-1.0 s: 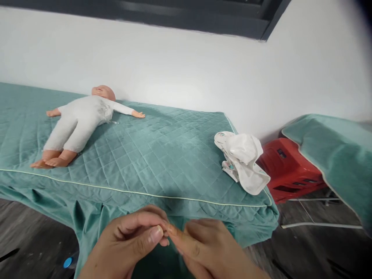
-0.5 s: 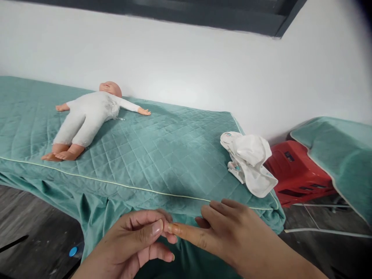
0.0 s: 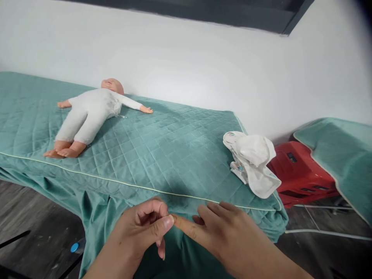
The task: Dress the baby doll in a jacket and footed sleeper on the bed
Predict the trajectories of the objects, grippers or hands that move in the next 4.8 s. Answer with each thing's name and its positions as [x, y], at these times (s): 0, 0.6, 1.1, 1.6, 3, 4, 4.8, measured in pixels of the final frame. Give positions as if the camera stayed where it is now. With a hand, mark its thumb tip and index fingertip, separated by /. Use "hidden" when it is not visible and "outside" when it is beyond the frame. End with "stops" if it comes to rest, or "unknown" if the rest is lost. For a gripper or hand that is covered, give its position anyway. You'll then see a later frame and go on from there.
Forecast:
left hand: [177, 214]/[164, 233] [185, 203]/[186, 216] [189, 204]/[181, 200] [194, 210]/[172, 204] [174, 209]/[150, 202] [190, 201]/[164, 201] unknown
right hand: [203, 224]/[170, 211] [196, 238]/[180, 207] [202, 232]/[188, 202] [201, 237]/[188, 206] [189, 232]/[170, 210] [197, 256]/[190, 220] unknown

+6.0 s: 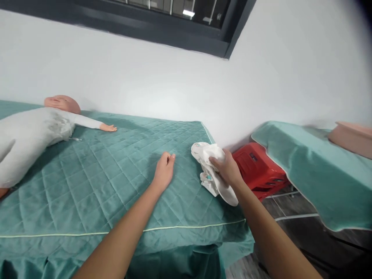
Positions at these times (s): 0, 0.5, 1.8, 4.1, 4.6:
white baby jacket: [214, 163] [168, 150] [150, 168] [152, 170] [152, 170]
patterned footed sleeper: [208, 182] [144, 171] [228, 147] [213, 182] [213, 182]
left hand: [175, 154]/[171, 163] [132, 149]/[133, 153] [109, 154]/[113, 154] [112, 162]/[115, 167] [112, 162]/[117, 163]
right hand: [212, 157]/[223, 148] [169, 136]/[166, 132] [243, 148]/[243, 145] unknown

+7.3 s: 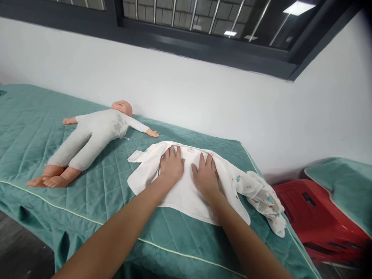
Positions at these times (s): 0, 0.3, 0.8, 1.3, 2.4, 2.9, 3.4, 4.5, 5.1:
white baby jacket: [188, 178] [191, 171] [189, 173] [190, 172] [189, 172] [188, 171] [188, 171] [190, 172] [191, 170]
left hand: [182, 158]/[179, 146] [185, 152]/[181, 142] [184, 152]/[178, 145] [182, 157]/[175, 149] [179, 169]/[174, 158] [163, 204]/[165, 185] [145, 144]/[143, 138] [142, 148]/[142, 146] [139, 159]/[138, 157]
right hand: [195, 164]/[202, 153] [198, 158]/[205, 149] [196, 158]/[205, 153] [196, 160]/[205, 155] [196, 177]/[205, 168] [199, 237]/[205, 208] [170, 161]/[174, 150] [173, 153]/[174, 147] [172, 151]/[177, 143]

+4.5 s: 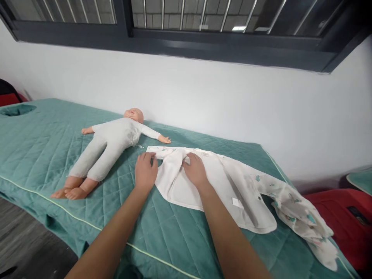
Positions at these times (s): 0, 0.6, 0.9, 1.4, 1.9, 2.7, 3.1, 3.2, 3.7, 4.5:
patterned footed sleeper: [303, 221] [303, 221] [303, 221] [303, 221] [303, 221] [303, 221] [341, 228] [346, 231] [366, 242] outside
left hand: [155, 157]/[155, 155] [152, 169]/[151, 166] [152, 170]/[151, 166] [152, 172]/[153, 168] [152, 173]/[155, 170] stops
right hand: [186, 161]/[187, 154] [185, 159]/[189, 150] [213, 174]/[212, 163] [280, 203]/[283, 193] [280, 187]/[283, 180] [263, 184]/[264, 179] [290, 195]/[280, 188] [295, 199]/[286, 190] [289, 190]/[282, 182] [271, 190]/[263, 184]

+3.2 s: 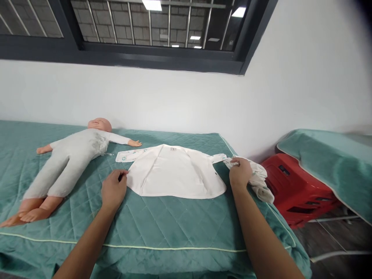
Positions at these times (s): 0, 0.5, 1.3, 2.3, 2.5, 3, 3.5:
patterned footed sleeper: [257, 177] [258, 178] [260, 178] [260, 178] [260, 178] [260, 178] [241, 169]
right hand: [237, 167]/[232, 162] [232, 161]/[228, 156] [223, 165]/[218, 162] [227, 164]/[224, 163] [221, 163]/[218, 159] [230, 159]/[240, 148] [240, 163]/[246, 157]

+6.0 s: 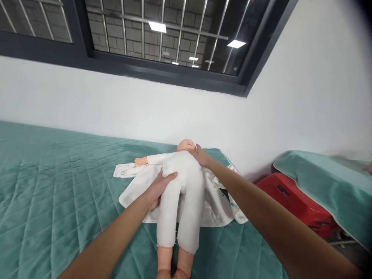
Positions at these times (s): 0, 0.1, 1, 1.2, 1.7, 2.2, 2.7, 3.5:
baby doll: [183, 174] [182, 173] [185, 175] [191, 177] [194, 178] [194, 177] [195, 179] [191, 176]
white baby jacket: [208, 201] [208, 201] [147, 193] [155, 193] [156, 195] [153, 195] [158, 199] [172, 199]
left hand: [177, 172]/[179, 169] [174, 169]/[176, 171] [151, 164]/[152, 167] [146, 164]/[148, 165] [141, 163]/[144, 164] [147, 161]/[149, 164] [148, 164]/[149, 167] [155, 164]/[152, 167]

